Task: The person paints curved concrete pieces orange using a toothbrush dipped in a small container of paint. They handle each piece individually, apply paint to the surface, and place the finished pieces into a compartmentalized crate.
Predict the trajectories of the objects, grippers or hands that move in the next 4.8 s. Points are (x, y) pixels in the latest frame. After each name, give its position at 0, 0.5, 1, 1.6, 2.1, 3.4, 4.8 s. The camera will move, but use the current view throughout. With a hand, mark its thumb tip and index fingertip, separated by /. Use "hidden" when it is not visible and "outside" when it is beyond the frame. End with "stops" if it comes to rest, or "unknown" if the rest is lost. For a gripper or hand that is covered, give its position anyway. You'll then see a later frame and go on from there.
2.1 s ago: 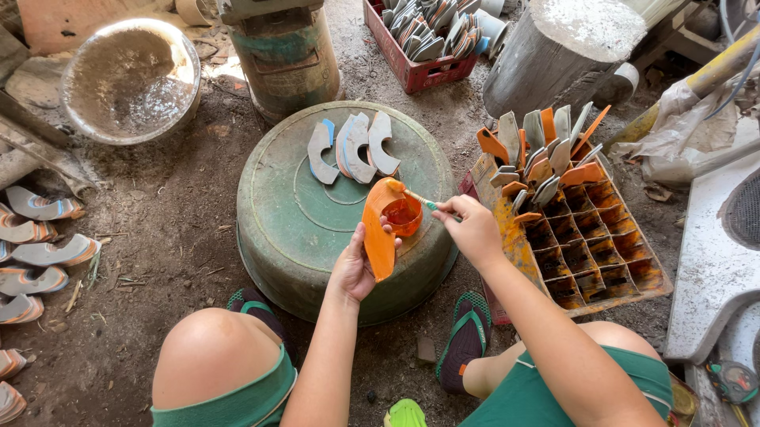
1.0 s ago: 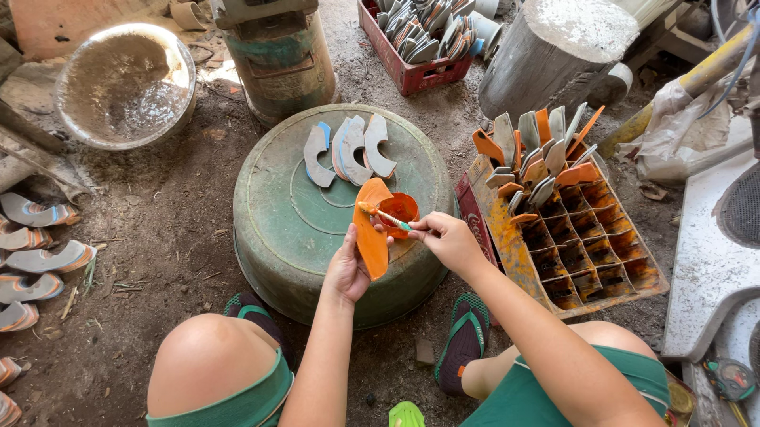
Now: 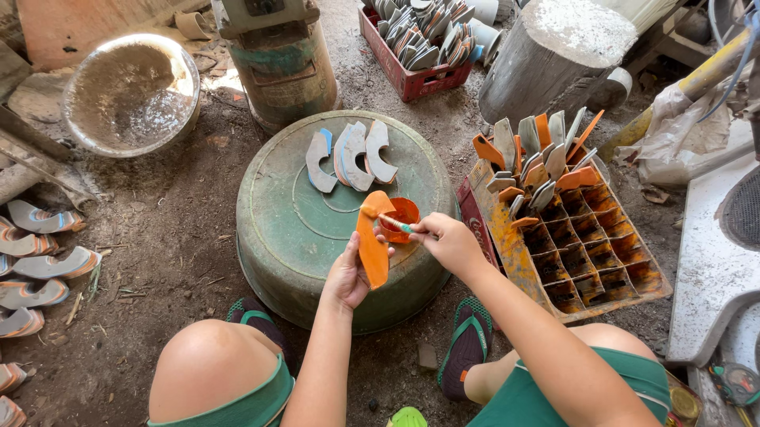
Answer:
green and white toothbrush: (395, 223) (407, 217) (402, 227) (413, 216) (424, 211) hidden hidden
orange curved piece: (370, 240) (369, 237) (368, 239) (360, 236) (358, 238) (551, 212) (554, 205)
left hand: (354, 233)/(377, 229) (350, 233)/(375, 227) (349, 232)/(373, 229) (341, 232)/(367, 227) (344, 233)/(351, 233) (580, 209)/(532, 205) (569, 189)/(548, 182)
right hand: (417, 232)/(420, 223) (422, 231)/(426, 225) (425, 236)/(426, 226) (435, 225)/(433, 216) (438, 219)/(446, 215) (619, 213)/(622, 213) (567, 211)/(568, 208)

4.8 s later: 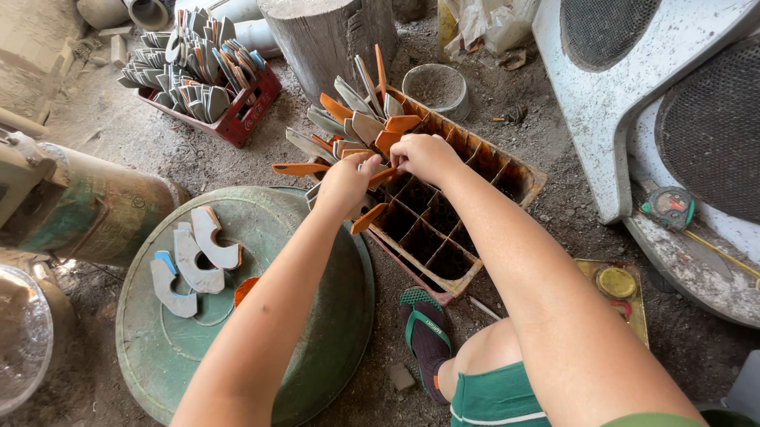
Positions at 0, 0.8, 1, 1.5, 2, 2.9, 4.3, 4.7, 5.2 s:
orange curved piece: (381, 177) (394, 194) (394, 192) (393, 190) (395, 189) (379, 181) stops
light grey curved piece: (165, 293) (165, 293) (165, 293) (165, 293) (165, 293) (165, 293) (231, 298) (221, 362) (197, 378)
blue curved piece: (165, 260) (165, 260) (165, 260) (165, 260) (165, 260) (165, 260) (219, 303) (190, 374) (145, 375)
left hand: (378, 157)/(366, 156) (374, 199)/(376, 192) (376, 197)/(373, 185) (375, 197)/(374, 190) (370, 197)/(375, 188) (324, 201)/(331, 173) (194, 357)/(190, 351) (230, 343)/(244, 344) (215, 380)/(222, 367)
right hand: (402, 170)/(400, 167) (416, 186)/(411, 183) (414, 185)/(408, 181) (412, 179)/(407, 178) (409, 176)/(410, 176) (397, 162)/(388, 161) (248, 308)/(252, 276) (238, 364)/(233, 341) (224, 354)/(219, 334)

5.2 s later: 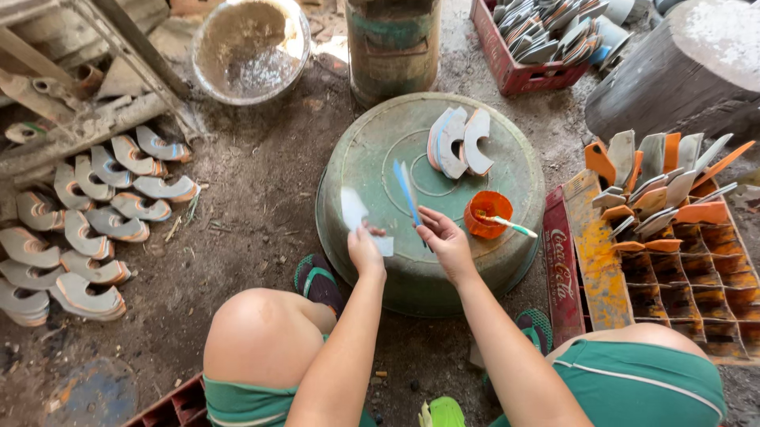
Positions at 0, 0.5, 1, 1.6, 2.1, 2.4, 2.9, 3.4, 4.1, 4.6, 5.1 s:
green and white toothbrush: (508, 224) (508, 224) (508, 224) (508, 224) (508, 224) (508, 224) (508, 224) (505, 216) (547, 203) (558, 205) (593, 191)
light grey curved piece: (356, 218) (373, 193) (420, 148) (487, 169) (509, 156) (500, 156) (490, 156) (459, 169) (465, 179) (465, 178) (469, 164)
grey curved piece: (412, 198) (416, 203) (438, 168) hidden hidden hidden hidden hidden hidden hidden hidden
blue curved piece: (406, 196) (484, 236) stops
left hand: (362, 231)/(371, 228) (370, 200)/(378, 191) (410, 165)/(402, 144) (466, 202)/(484, 160) (483, 201)/(486, 176) (469, 193)/(476, 165) (458, 192)/(461, 169) (427, 203)/(428, 191) (428, 206)/(435, 191) (433, 207)/(435, 192) (442, 198)/(440, 179)
right hand: (422, 231)/(421, 213) (420, 237)/(423, 203) (449, 186)/(445, 164) (493, 150)/(495, 140) (528, 136)/(531, 106) (526, 134)/(508, 115) (522, 128)/(502, 129) (522, 226)/(520, 220) (572, 210)/(572, 210) (573, 219)/(578, 218) (607, 216)/(612, 210)

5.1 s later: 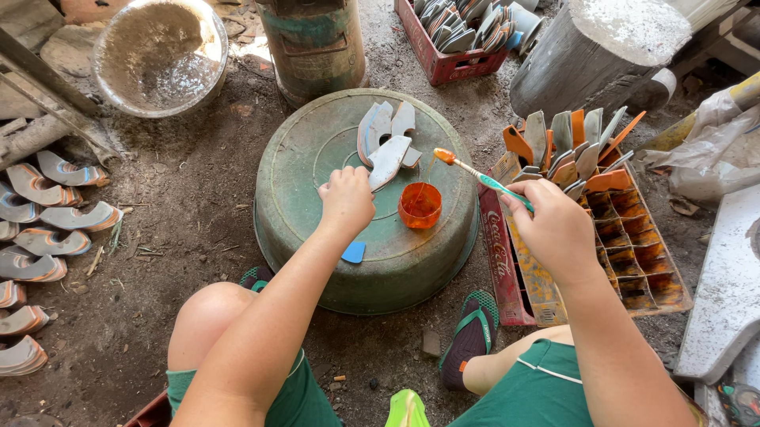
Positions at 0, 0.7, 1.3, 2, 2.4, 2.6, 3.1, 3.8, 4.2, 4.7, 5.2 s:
green and white toothbrush: (482, 178) (474, 182) (486, 165) (447, 202) (453, 194) (463, 185) (439, 177) (438, 185) (457, 168) (443, 174) (425, 191)
light grey curved piece: (386, 163) (380, 160) (379, 159) (388, 174) (387, 166) (389, 165) (406, 169) (401, 175) stops
left hand: (369, 199)/(363, 180) (364, 194)/(358, 174) (361, 195)/(356, 175) (363, 208)/(364, 192) (371, 202)/(366, 185) (372, 203)/(368, 185) (376, 203)/(384, 182) (366, 207)/(376, 185) (368, 209)/(381, 180) (377, 201)/(373, 151) (367, 206)/(369, 151)
right hand: (505, 198)/(510, 193) (492, 202)/(499, 198) (505, 187)/(513, 178) (461, 212)/(467, 213) (471, 209)/(463, 214) (481, 205)/(470, 204) (457, 210)/(443, 198) (461, 208)/(452, 186) (469, 190)/(469, 172) (451, 200)/(450, 184) (445, 205)/(439, 188)

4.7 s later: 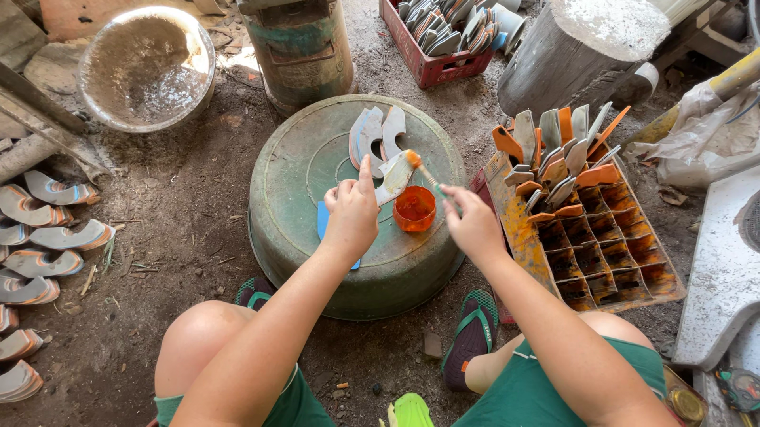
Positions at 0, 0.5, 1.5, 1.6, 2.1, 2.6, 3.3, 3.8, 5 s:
green and white toothbrush: (432, 180) (415, 198) (444, 166) (447, 168) (430, 170) (415, 182) (427, 174) (436, 171) (431, 178)
light grey curved piece: (394, 179) (394, 184) (387, 181) (390, 180) (386, 180) (380, 184) (396, 184) (389, 176) (377, 202)
left hand: (369, 210)/(362, 160) (359, 215)/(358, 161) (365, 211)/(338, 158) (370, 210)/(342, 156) (367, 211)/(338, 157) (365, 211)/(329, 156) (377, 210)/(347, 153) (376, 207)/(333, 149) (361, 209)/(377, 207)
right hand: (442, 205)/(440, 189) (436, 210)/(430, 194) (460, 190)/(454, 172) (465, 187)/(460, 170) (455, 197)/(442, 178) (447, 205)/(430, 187) (448, 194)/(438, 179) (460, 190)/(449, 175) (445, 198)/(443, 182)

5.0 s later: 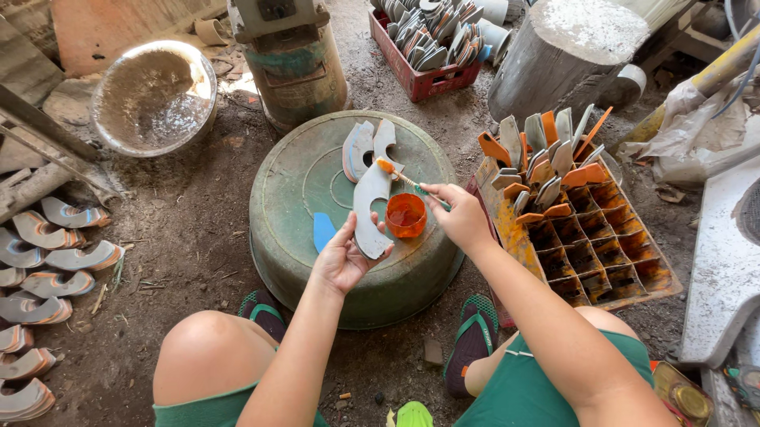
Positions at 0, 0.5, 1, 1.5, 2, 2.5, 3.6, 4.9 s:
green and white toothbrush: (412, 183) (400, 192) (425, 194) (404, 187) (378, 214) (406, 218) (406, 204) (401, 199)
light grey curved piece: (363, 208) (358, 211) (348, 211) (354, 215) (350, 216) (357, 217) (354, 208) (359, 211)
right hand: (427, 201)/(424, 186) (423, 213)/(414, 200) (439, 207)/(434, 194) (424, 208)/(416, 198) (406, 226)/(398, 217) (425, 219)/(427, 222) (433, 215)/(424, 203) (428, 210)/(421, 196)

